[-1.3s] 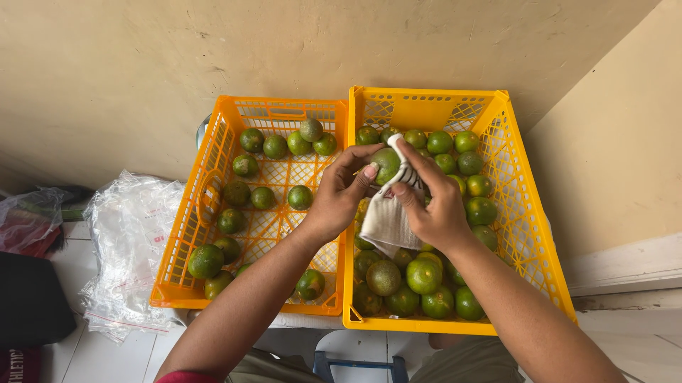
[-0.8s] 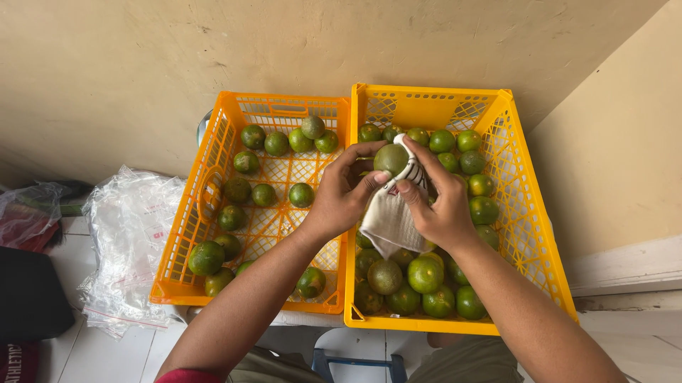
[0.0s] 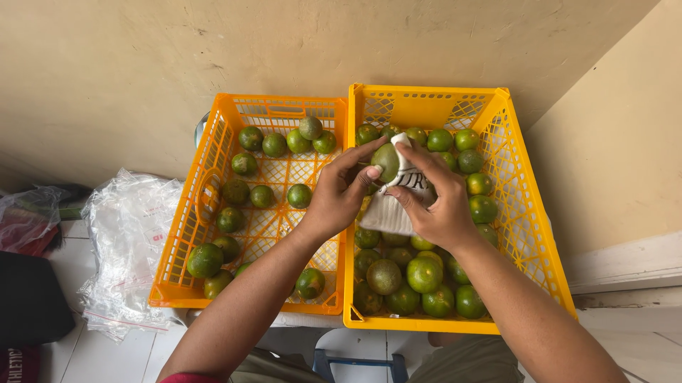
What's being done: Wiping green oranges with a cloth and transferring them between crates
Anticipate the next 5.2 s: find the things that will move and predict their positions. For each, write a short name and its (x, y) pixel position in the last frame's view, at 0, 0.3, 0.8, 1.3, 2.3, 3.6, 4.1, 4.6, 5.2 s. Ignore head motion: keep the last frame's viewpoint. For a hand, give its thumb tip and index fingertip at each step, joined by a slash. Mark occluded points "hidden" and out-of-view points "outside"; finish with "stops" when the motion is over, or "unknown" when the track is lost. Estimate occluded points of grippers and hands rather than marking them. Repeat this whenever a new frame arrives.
green orange: (386, 163) (375, 179) (386, 173) (383, 165) (382, 164) (381, 163) (384, 167) (387, 168) (387, 161)
left hand: (379, 164)/(384, 135) (364, 150)/(378, 194) (374, 156)/(383, 199) (377, 161)/(380, 168) (382, 171)/(381, 150) (378, 167)/(384, 140) (377, 165)/(386, 139) (371, 165)/(384, 149) (380, 173)/(380, 140)
right hand: (393, 186)/(400, 140) (378, 201)/(376, 163) (396, 191)/(397, 146) (388, 187)/(392, 139) (388, 186)/(390, 137) (389, 182)/(398, 127) (389, 189)/(395, 145) (393, 188)/(404, 139) (399, 181)/(404, 134)

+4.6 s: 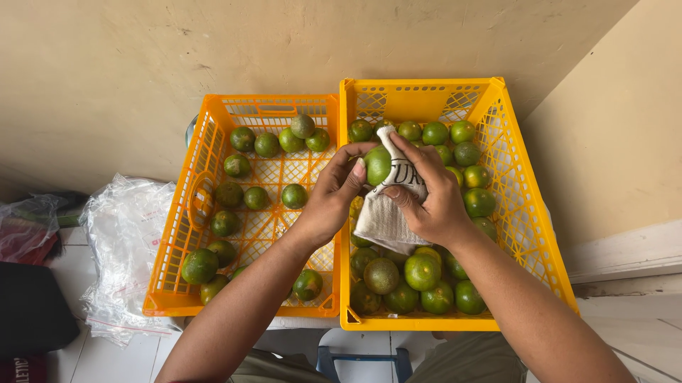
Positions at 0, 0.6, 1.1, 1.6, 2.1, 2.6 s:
white cloth with black lettering: (391, 202) (388, 206) (385, 197) (389, 190) (396, 198) (391, 189)
left hand: (362, 164)/(376, 146) (372, 171)/(371, 138) (379, 172)/(377, 142) (364, 168)/(364, 153) (373, 175)/(373, 151) (370, 169)/(367, 143)
right hand: (384, 187)/(395, 136) (391, 180)/(394, 131) (375, 193)/(383, 141) (379, 190)/(380, 142) (397, 178)/(387, 142) (393, 176)/(398, 152)

